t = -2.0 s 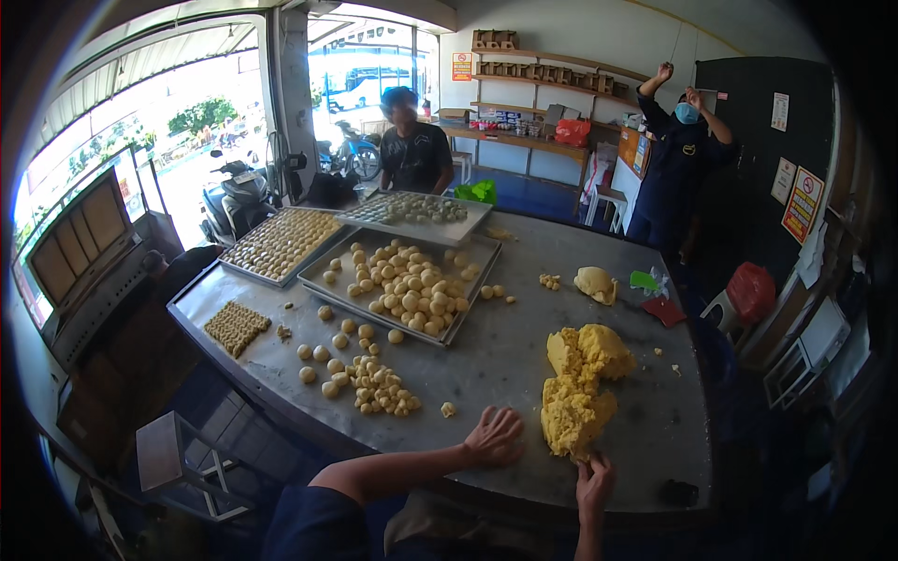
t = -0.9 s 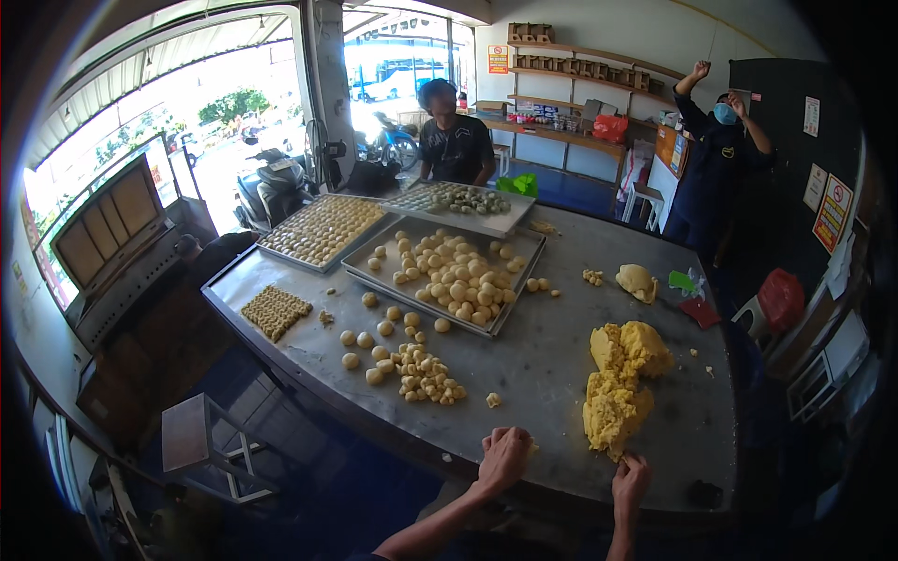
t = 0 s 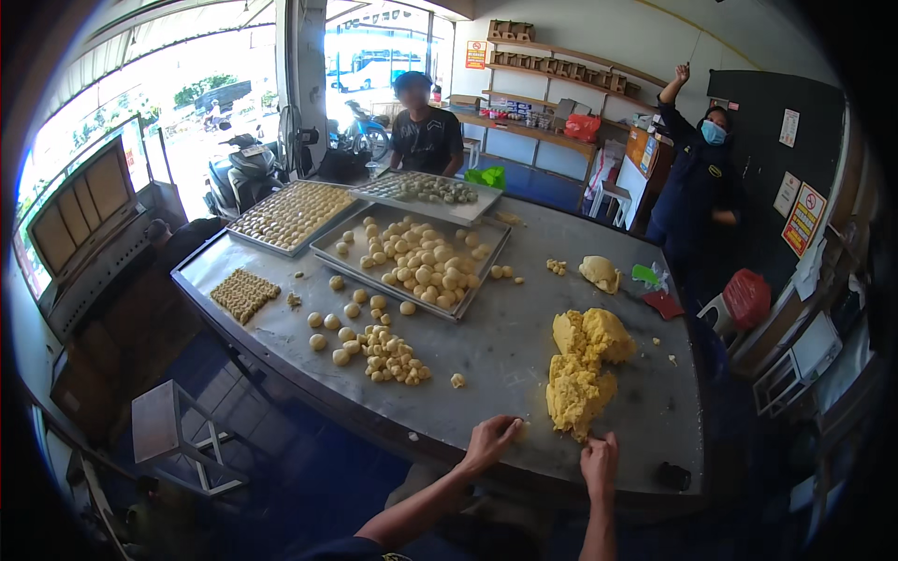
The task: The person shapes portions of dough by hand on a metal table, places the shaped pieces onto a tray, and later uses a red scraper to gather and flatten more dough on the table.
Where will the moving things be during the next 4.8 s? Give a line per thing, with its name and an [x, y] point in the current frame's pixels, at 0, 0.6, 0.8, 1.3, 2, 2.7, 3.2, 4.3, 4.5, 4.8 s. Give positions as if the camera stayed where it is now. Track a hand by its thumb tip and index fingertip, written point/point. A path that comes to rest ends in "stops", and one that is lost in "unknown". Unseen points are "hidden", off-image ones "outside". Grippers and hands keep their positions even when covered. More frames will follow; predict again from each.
small pale dough piece: [521, 428] [544, 435] [550, 433] hidden hidden [519, 428] hidden hidden hidden hidden
left hand: [521, 422]/[518, 420] [543, 427]/[540, 427] [542, 428]/[547, 428] [527, 450]/[525, 435] [525, 458]/[525, 444] [517, 418]/[523, 429] [545, 314]/[556, 304] [234, 398]/[243, 386] [322, 367]/[336, 360] [507, 427]/[508, 418]
right hand: [591, 448]/[593, 435] [569, 458]/[572, 439] [554, 446]/[556, 427] [529, 445]/[528, 432] [518, 446]/[529, 429] [572, 448]/[587, 427] stops

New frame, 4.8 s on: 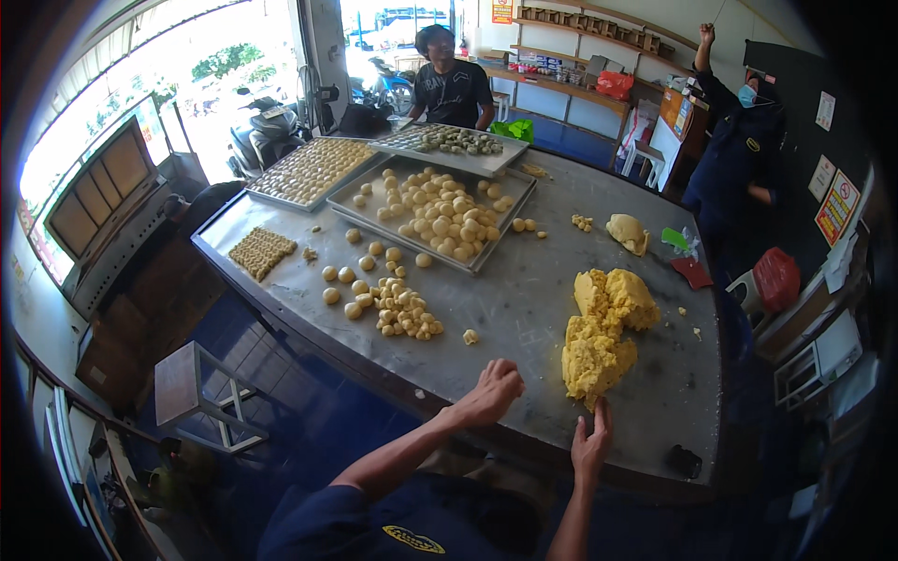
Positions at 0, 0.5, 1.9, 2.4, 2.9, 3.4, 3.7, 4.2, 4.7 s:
small pale dough piece: hidden [505, 386] [513, 261] stops
small pale dough piece: [470, 337] [470, 337] hidden hidden [503, 385] [508, 383] [535, 387] [540, 398] [541, 394]
left hand: [517, 389]/[520, 380] [511, 367]/[504, 363] [499, 374]/[495, 366] [533, 356]/[524, 338] [531, 361]/[529, 343] [501, 382]/[500, 371] [533, 375]/[532, 376] [542, 409]/[542, 399] [554, 426]/[554, 414]
right hand: [581, 420]/[602, 397] [581, 420]/[602, 397] [599, 423]/[611, 404] [597, 415]/[598, 397] [609, 432]/[615, 411] [605, 435]/[611, 412] [583, 422]/[593, 400] [545, 411]/[547, 396] [541, 413]/[560, 386]

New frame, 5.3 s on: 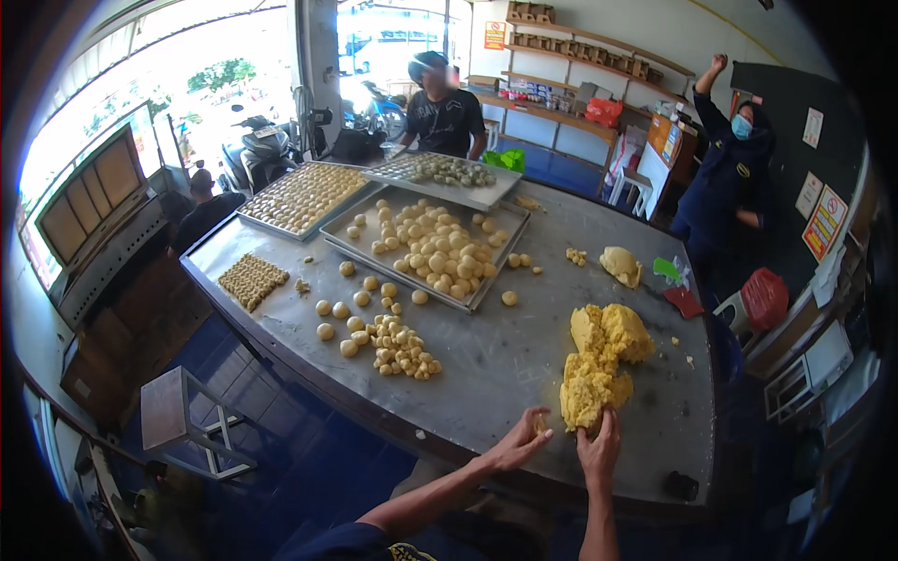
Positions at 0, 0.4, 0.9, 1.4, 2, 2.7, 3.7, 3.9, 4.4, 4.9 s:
small pale dough piece: [542, 425] [525, 424] [505, 422] [505, 425] hidden hidden hidden hidden hidden hidden
left hand: [548, 428]/[547, 432] [530, 413]/[531, 421] [506, 418]/[503, 411] [510, 411]/[509, 397] [436, 408]/[443, 397] [426, 382]/[419, 368] [453, 390]/[457, 381] [494, 422]/[490, 407] [523, 403]/[521, 383] [519, 401]/[516, 392]
right hand: [580, 430]/[608, 405] [584, 432]/[596, 423] [582, 449]/[592, 438] [581, 448]/[592, 435] [582, 454]/[592, 440] [586, 447]/[602, 431] [585, 445]/[589, 433] [599, 442]/[602, 434] [587, 446]/[595, 435] [603, 456]/[604, 440]

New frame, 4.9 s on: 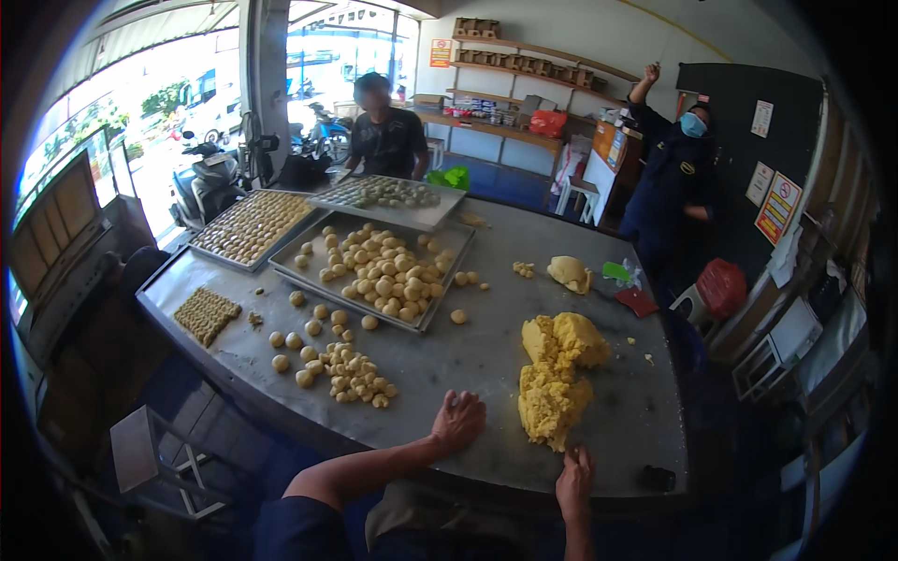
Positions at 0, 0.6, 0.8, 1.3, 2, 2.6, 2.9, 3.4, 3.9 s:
small pale dough piece: hidden [470, 433] [464, 421] [500, 432] [501, 446] [499, 445] [499, 445] [497, 444] [473, 440]
left hand: [481, 417]/[476, 408] [466, 430]/[462, 424] [460, 420]/[456, 412] [505, 429]/[500, 426] [507, 457]/[501, 448] [519, 466]/[514, 459] [513, 442]/[507, 456] [496, 428]/[505, 436] [477, 439]/[477, 433]
right hand: [573, 461]/[572, 446] [584, 461]/[587, 448] [574, 474]/[576, 455] [577, 469]/[573, 446] [505, 459]/[503, 445] [507, 463]/[517, 433] [548, 441]/[574, 405] [558, 448]/[562, 433] [558, 461]/[560, 442]

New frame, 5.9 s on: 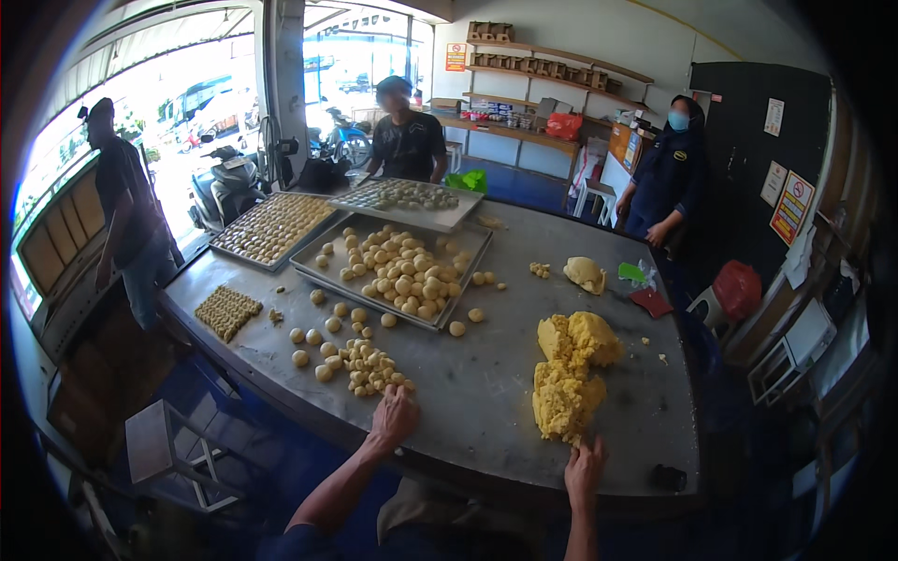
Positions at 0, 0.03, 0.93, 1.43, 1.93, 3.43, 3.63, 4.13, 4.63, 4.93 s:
small pale dough piece: hidden hidden [467, 431] [467, 431] [465, 429] [489, 440] [528, 442] [518, 437] [508, 432] [503, 429]
left hand: [409, 405]/[405, 394] [409, 404]/[404, 394] [476, 394]/[464, 383] [276, 437]/[267, 436] [477, 440]/[474, 425] [483, 427]/[481, 425] [512, 439]/[518, 440] [512, 458]/[511, 445] [523, 443]/[514, 447] [506, 432]/[511, 434]
right hand: [572, 453]/[581, 433] [573, 454]/[581, 434] [586, 459]/[590, 437] [582, 456]/[589, 437] [590, 454]/[593, 437] [547, 469]/[555, 447] [519, 458]/[527, 440] [505, 459]/[506, 447] [548, 438]/[573, 405] [550, 436]/[570, 413]

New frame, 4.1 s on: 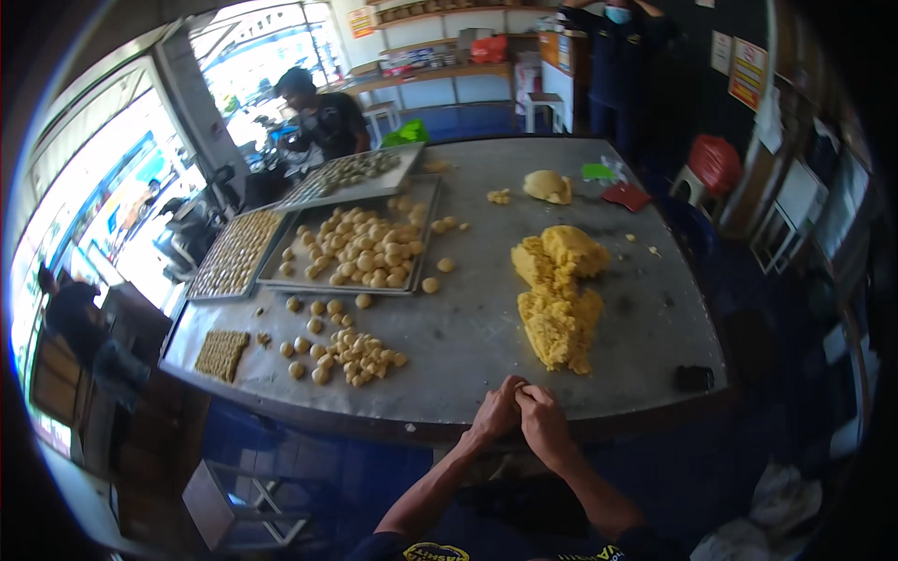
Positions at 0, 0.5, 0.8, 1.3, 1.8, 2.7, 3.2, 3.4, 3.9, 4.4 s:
small pale dough piece: [524, 377] [514, 375] [508, 373] [488, 388] [483, 391] hidden hidden hidden hidden hidden
pile of small dough chunks: [363, 356] [363, 356] [363, 356] [363, 356] [363, 356] [363, 356] [363, 356] [379, 358] [381, 357] [403, 357]
left hand: [528, 399]/[523, 386] [533, 381]/[527, 387] [513, 375]/[520, 375] [486, 381]/[484, 374] [489, 348]/[479, 346] [411, 408]/[409, 396] [370, 320]/[335, 315] [377, 322]/[355, 313] [378, 334]/[375, 329] [410, 339]/[401, 327]
right hand: [519, 403]/[516, 391] [558, 369]/[571, 329] [561, 364]/[574, 336] [582, 375]/[587, 364] [585, 372]/[592, 358] [597, 375]/[598, 353] [581, 380]/[583, 356] stops

